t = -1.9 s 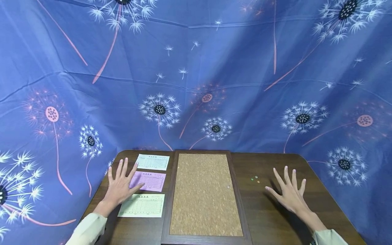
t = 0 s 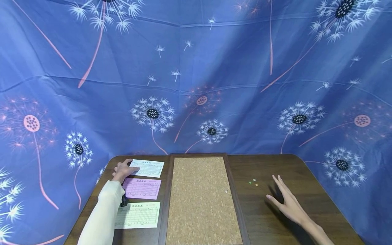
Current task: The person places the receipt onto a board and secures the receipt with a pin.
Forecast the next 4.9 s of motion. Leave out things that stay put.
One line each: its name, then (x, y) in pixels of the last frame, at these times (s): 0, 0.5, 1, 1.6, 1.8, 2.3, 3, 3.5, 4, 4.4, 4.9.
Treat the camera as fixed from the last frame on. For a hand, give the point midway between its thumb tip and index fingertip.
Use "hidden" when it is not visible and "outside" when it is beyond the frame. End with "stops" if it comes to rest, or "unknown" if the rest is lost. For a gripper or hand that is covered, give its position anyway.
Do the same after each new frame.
pale blue-white receipt: (146, 168) (146, 168) (146, 168) (146, 168) (146, 167) (148, 169) (148, 161) (155, 163) (166, 168) (176, 173) (184, 179)
left hand: (137, 165) (136, 166) (136, 167) (134, 165) (132, 167) (133, 169) (132, 164) (138, 165) (149, 168) (158, 171) (166, 175)
right hand: (275, 187) (270, 185) (257, 190) (248, 197) (248, 197) (248, 198) (245, 192) (226, 188) (214, 185) (210, 183) (209, 181)

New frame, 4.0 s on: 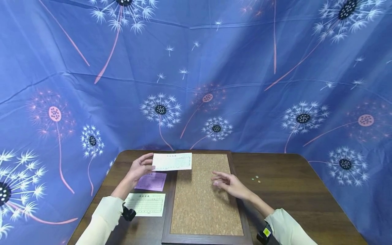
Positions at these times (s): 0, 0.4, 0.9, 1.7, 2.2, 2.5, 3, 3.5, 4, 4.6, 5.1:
pale blue-white receipt: (172, 161) (181, 166) (189, 171) (194, 174) (199, 174) (199, 174) (201, 175) (201, 167) stops
left hand: (156, 161) (165, 164) (172, 168) (179, 170) (183, 173) (184, 172) (186, 173) (187, 168) (187, 164) stops
right hand: (218, 179) (213, 177) (213, 175) (217, 176) (221, 176) (221, 176) (223, 176) (223, 169) (221, 166) stops

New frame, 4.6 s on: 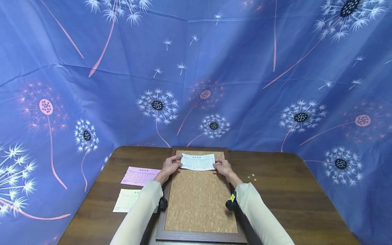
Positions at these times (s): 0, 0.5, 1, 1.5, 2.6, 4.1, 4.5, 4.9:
right hand: (217, 165) (217, 163) (217, 165) (217, 165) (235, 171) (261, 181) stops

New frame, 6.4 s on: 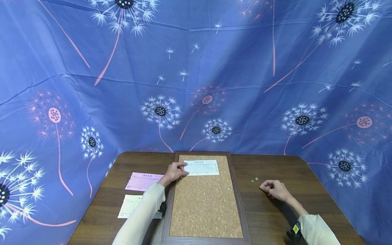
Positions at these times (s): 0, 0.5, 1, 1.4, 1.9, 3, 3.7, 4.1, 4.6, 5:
orange pin: (260, 187) (261, 189) (260, 188) (256, 184) (247, 179) (216, 182) (215, 181) (214, 181) (213, 177) (210, 168)
right hand: (266, 190) (267, 193) (267, 191) (261, 186) (251, 181) (221, 184) (219, 184) (218, 184) (217, 180) (214, 171)

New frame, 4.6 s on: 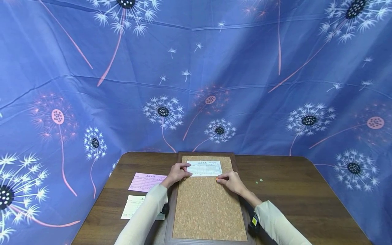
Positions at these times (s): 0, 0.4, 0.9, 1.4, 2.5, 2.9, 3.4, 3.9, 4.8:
orange pin: (216, 178) (214, 169) (208, 163) (207, 161) (208, 162) hidden hidden hidden (208, 162)
right hand: (221, 181) (218, 172) (213, 164) (212, 163) (211, 163) (211, 163) (211, 164) (212, 164) (221, 173)

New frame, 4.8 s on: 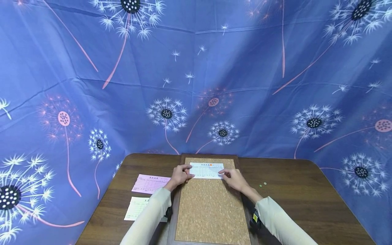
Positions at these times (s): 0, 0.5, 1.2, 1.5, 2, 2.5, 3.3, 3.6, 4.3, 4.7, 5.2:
pink receipt: (151, 184) (151, 184) (151, 184) (151, 184) (151, 184) (153, 185) (152, 185) (151, 185) (154, 178) (161, 178) (167, 178)
left hand: (196, 173) (196, 173) (190, 175) (180, 181) (146, 179) (142, 180) (142, 183) (138, 182) (138, 178) (145, 177) (154, 179)
right hand: (225, 176) (241, 187) (247, 197) (249, 199) stops

